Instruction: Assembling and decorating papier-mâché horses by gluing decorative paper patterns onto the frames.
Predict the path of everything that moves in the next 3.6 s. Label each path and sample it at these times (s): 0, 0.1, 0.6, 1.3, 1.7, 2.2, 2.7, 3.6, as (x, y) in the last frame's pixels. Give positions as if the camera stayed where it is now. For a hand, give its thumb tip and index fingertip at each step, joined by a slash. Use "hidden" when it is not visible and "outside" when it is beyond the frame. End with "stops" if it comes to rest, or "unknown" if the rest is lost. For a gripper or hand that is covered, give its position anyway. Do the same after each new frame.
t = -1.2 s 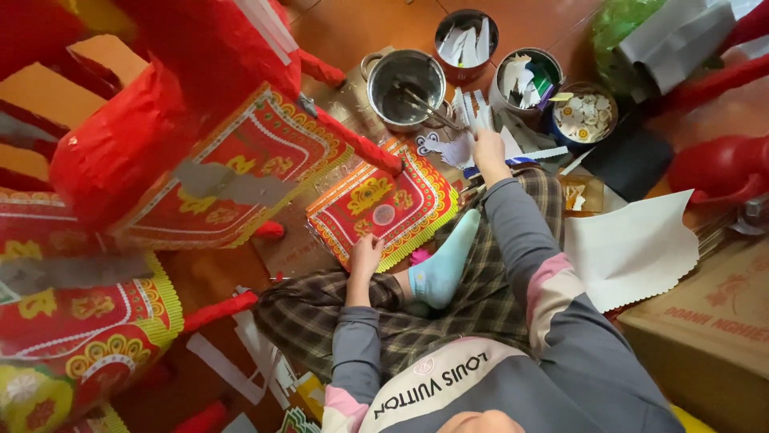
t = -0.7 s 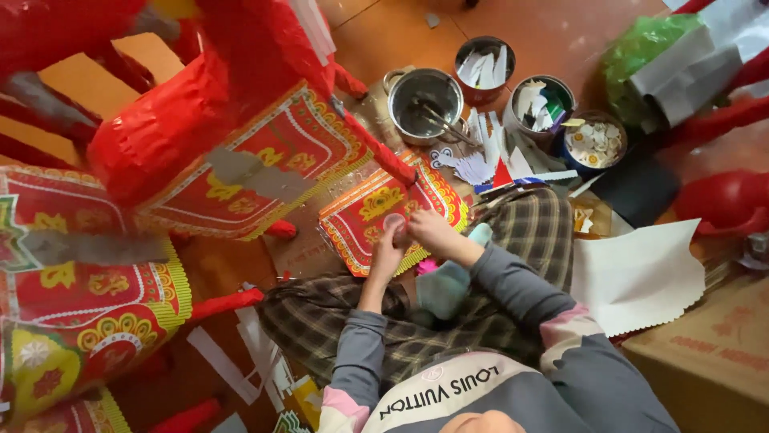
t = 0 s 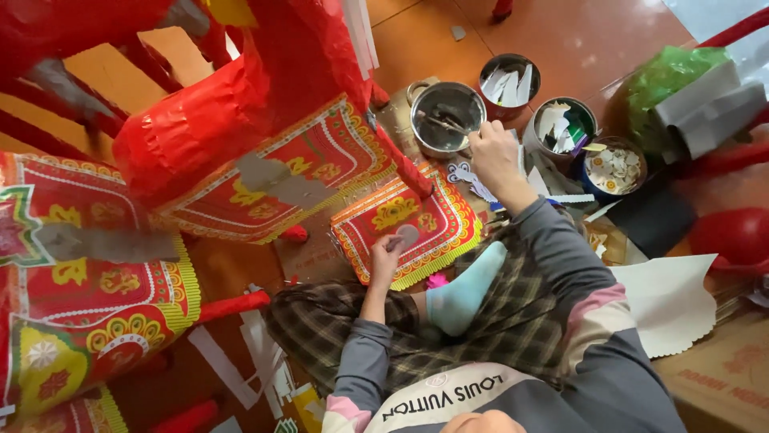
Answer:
small white paper cutout: (402, 238) (402, 238) (401, 237) (389, 230) (387, 227) (388, 227) (384, 224) (401, 242)
thin glue stick applicator: (448, 125) (443, 132) (441, 128) (425, 241) (427, 244) (432, 237) (427, 223) (480, 149)
left hand: (405, 244)/(403, 237) (403, 243)/(400, 236) (397, 243)/(394, 232) (387, 241)/(382, 222) (386, 240)/(379, 219) (386, 239)/(378, 219) (384, 237)/(378, 218) (397, 245)/(397, 228)
right hand: (474, 145)/(476, 145) (472, 151)/(473, 151) (462, 148)/(454, 142) (456, 262)/(443, 252) (461, 265)/(447, 252) (452, 256)/(442, 242) (456, 247)/(446, 234) (419, 235)/(406, 235)

